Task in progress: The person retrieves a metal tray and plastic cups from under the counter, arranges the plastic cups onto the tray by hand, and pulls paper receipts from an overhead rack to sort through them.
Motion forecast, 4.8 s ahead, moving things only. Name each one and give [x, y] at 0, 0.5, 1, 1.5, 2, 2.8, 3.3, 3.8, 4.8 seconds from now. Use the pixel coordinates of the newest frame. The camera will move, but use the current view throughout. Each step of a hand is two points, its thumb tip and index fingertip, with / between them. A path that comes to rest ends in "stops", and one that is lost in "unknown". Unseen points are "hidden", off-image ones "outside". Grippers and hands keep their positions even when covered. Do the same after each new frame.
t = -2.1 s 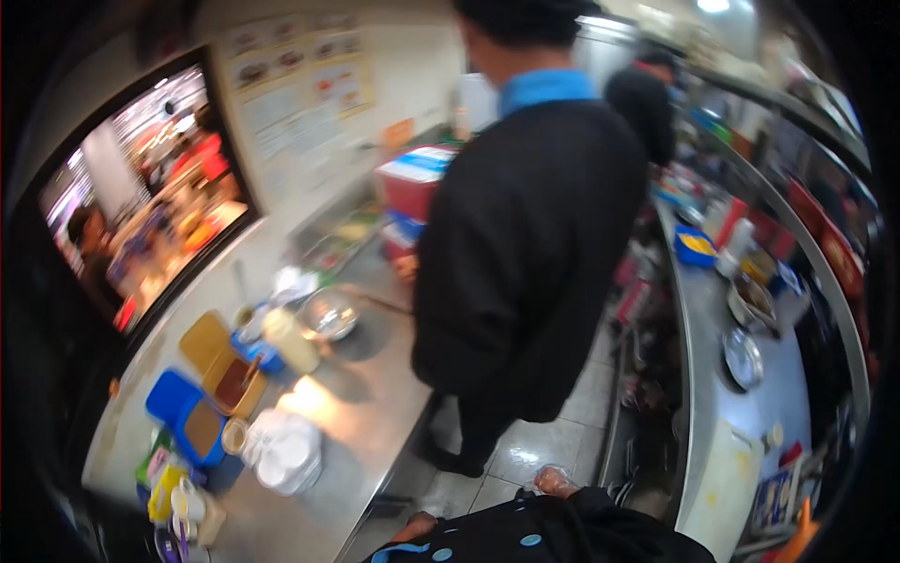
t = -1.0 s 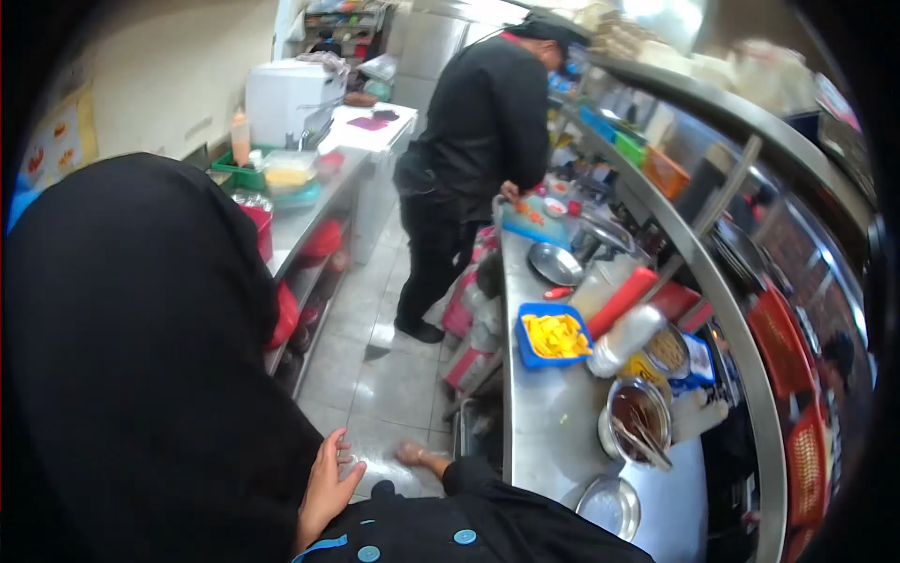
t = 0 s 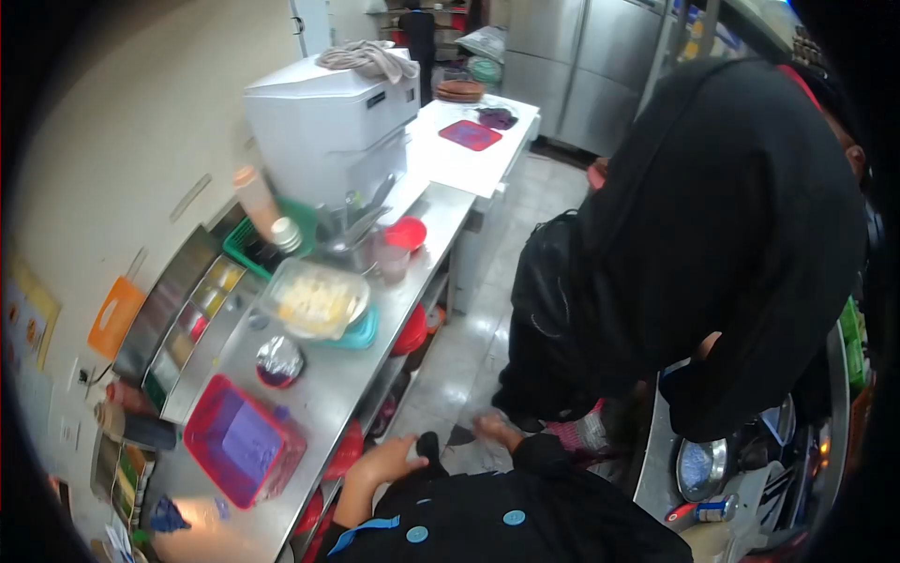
left hand: [426, 463]/[416, 436] [467, 314]/[468, 296] [481, 273]/[487, 261] [548, 302]/[591, 292] [853, 319]/[842, 234] [848, 354]/[833, 286] [833, 280]/[844, 284] [836, 289]/[854, 295] [820, 333]/[822, 302]
right hand: [472, 425]/[474, 425] [476, 326]/[472, 331] [483, 318]/[482, 325] [500, 365]/[500, 366] [559, 486]/[558, 476] [692, 538]/[689, 528] [684, 544]/[675, 541] [679, 531]/[673, 526] [684, 546]/[680, 539]

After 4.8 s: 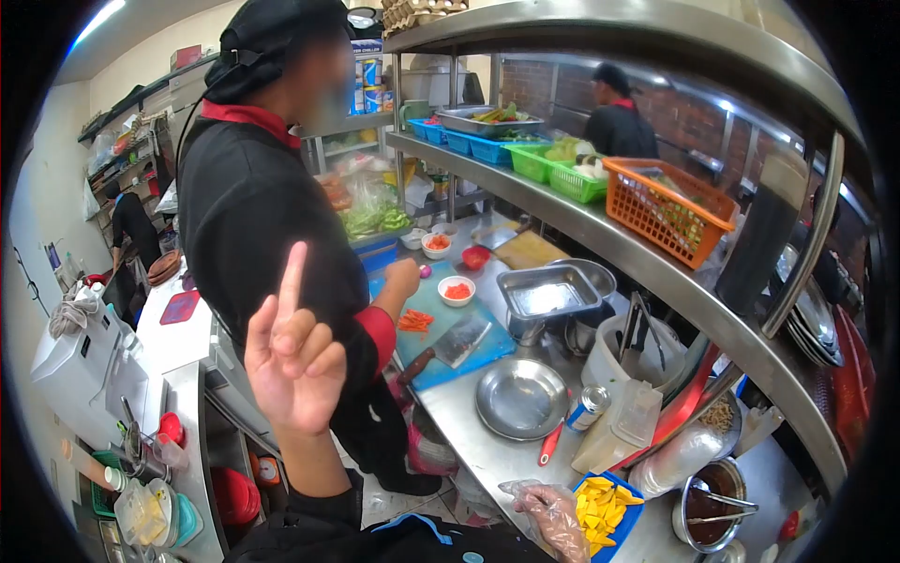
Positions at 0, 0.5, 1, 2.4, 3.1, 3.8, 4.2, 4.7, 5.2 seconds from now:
blue can with yellow rim: hidden hidden hidden hidden hidden [449, 356] [492, 476] [538, 524] [477, 517]
blue can with yellow rim: hidden hidden hidden [385, 206] [385, 206] [511, 449] [647, 479] [667, 508] [610, 513]
left hand: [264, 301]/[302, 251] [261, 309]/[292, 258] [258, 310]/[293, 260] [263, 323]/[289, 271] [446, 395]/[355, 269] [401, 353]/[437, 343] [445, 474]/[499, 444] [509, 535]/[540, 504] [439, 489]/[523, 501]
right hand: [526, 501]/[522, 496] [523, 500]/[522, 491] [526, 497]/[522, 494] [528, 506]/[528, 500] [528, 505]/[529, 498] [492, 484]/[568, 413] [675, 514]/[712, 415] [611, 536]/[633, 473] [573, 531]/[605, 492]

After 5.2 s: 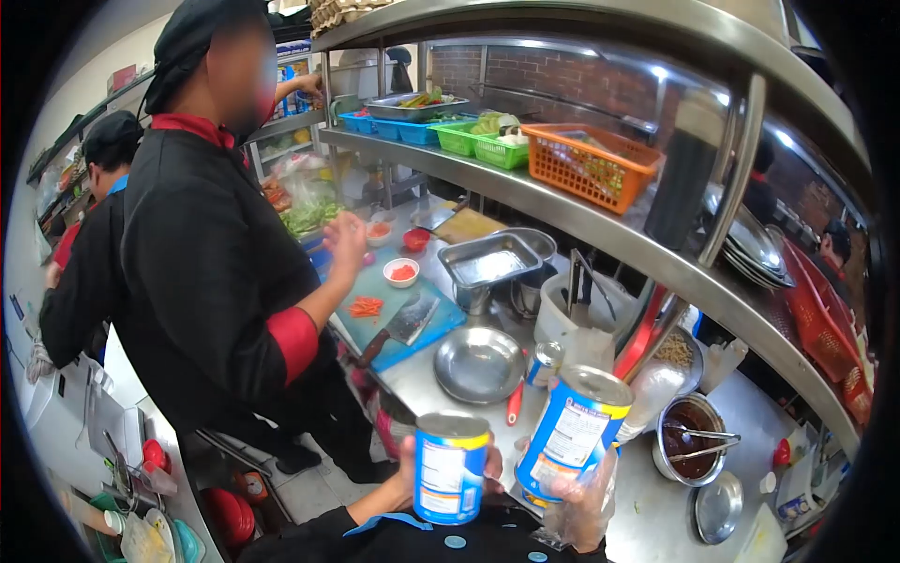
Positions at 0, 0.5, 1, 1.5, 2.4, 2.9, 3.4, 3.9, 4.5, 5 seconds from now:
blue can with yellow rim: [450, 469] [400, 470] [371, 462] outside hidden hidden hidden hidden hidden hidden
blue can with yellow rim: [572, 435] [469, 474] [432, 487] outside hidden hidden hidden hidden hidden hidden
small yellow can: hidden [304, 96] [419, 236] outside hidden hidden hidden hidden hidden hidden
left hand: [408, 445]/[491, 447] [375, 378]/[407, 376] [390, 310]/[383, 305] unknown
right hand: [548, 470]/[571, 431] [531, 408]/[558, 362] [454, 229]/[422, 223] unknown

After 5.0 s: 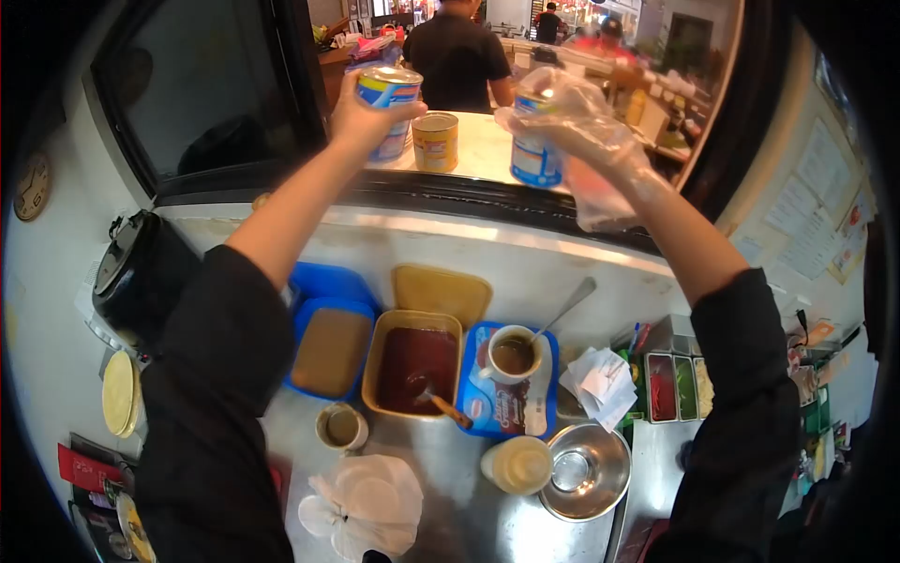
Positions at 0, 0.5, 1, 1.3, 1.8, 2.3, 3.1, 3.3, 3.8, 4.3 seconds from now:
blue can with yellow rim: [387, 111] [433, 130] stops
blue can with yellow rim: [539, 138] [506, 135] stops
white plastic bag of lidded cups: [363, 507] [363, 507] [363, 507] [363, 507] [363, 507] [373, 506] outside outside [465, 551] [492, 558]
left hand: [423, 110]/[376, 78] [446, 127]/[398, 96] [449, 248]/[466, 212] [483, 485]/[496, 373] outside [361, 529]/[350, 513] outside outside [354, 541]/[361, 541] outside
right hand: [506, 124]/[529, 96] [494, 106]/[511, 88] outside/[611, 504] outside outside outside outside/[440, 555] outside outside outside

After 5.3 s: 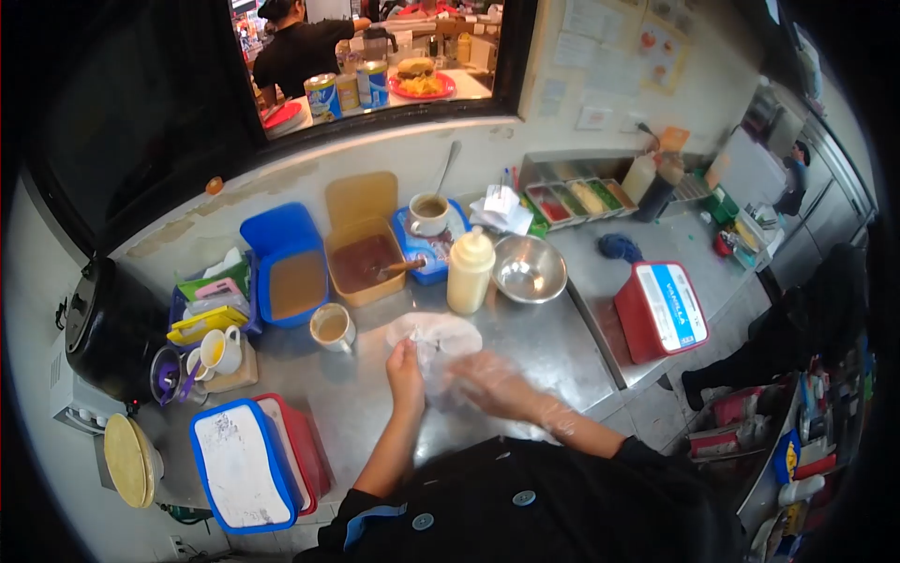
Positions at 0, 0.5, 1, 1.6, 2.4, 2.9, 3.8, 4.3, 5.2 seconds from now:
stainless steel fridge door: hidden hidden hidden hidden hidden hidden [352, 504] [296, 544] [282, 535]
left hand: [407, 342]/[420, 341] [398, 325]/[412, 326] [379, 336]/[369, 320] [406, 393]/[370, 352] [401, 394]/[353, 358] unknown
right hand: [466, 385]/[462, 377] [483, 387]/[484, 388] [514, 349]/[513, 346] [494, 353]/[502, 353] [536, 363]/[542, 366] unknown

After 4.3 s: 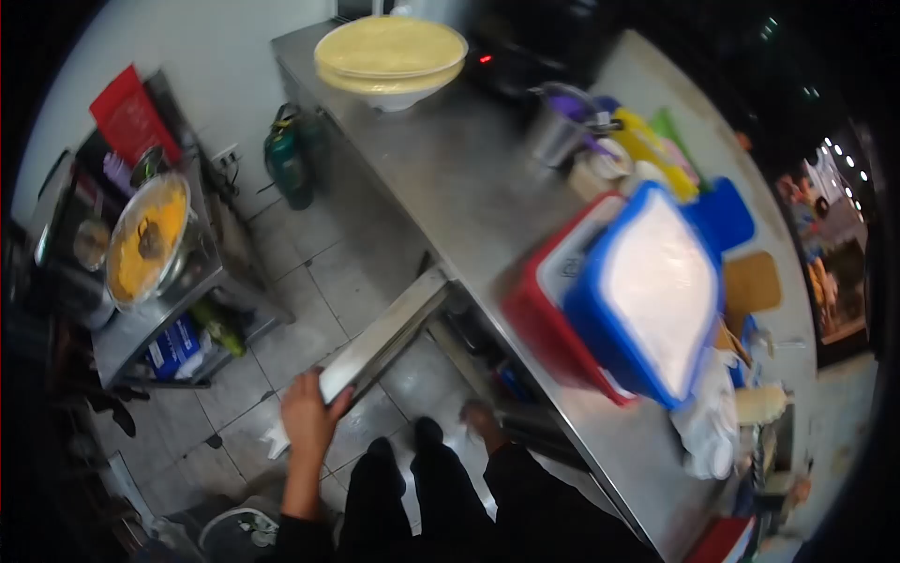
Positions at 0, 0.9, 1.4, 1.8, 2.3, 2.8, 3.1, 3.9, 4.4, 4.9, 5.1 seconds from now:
stainless steel fridge door: [387, 342] [363, 307] [374, 338] [439, 399] [509, 483] outside hidden hidden hidden hidden hidden
rectangular metal tray: hidden [464, 347] [450, 427] outside outside outside hidden hidden [661, 555] [728, 514] [728, 514]
small white lidded plastic cup: hidden [470, 323] [455, 386] [575, 526] outside outside outside outside [669, 473] [686, 449] [686, 449]
left hand: [351, 393]/[319, 371] [315, 322]/[289, 291] [316, 396]/[302, 341] [442, 487]/[417, 464] outside outside outside outside [652, 489]/[676, 463] [715, 442]/[733, 428] [725, 428]/[732, 419]
right hand: [467, 420]/[468, 419] [447, 382]/[449, 382] [467, 477]/[463, 478] outside outside outside unknown

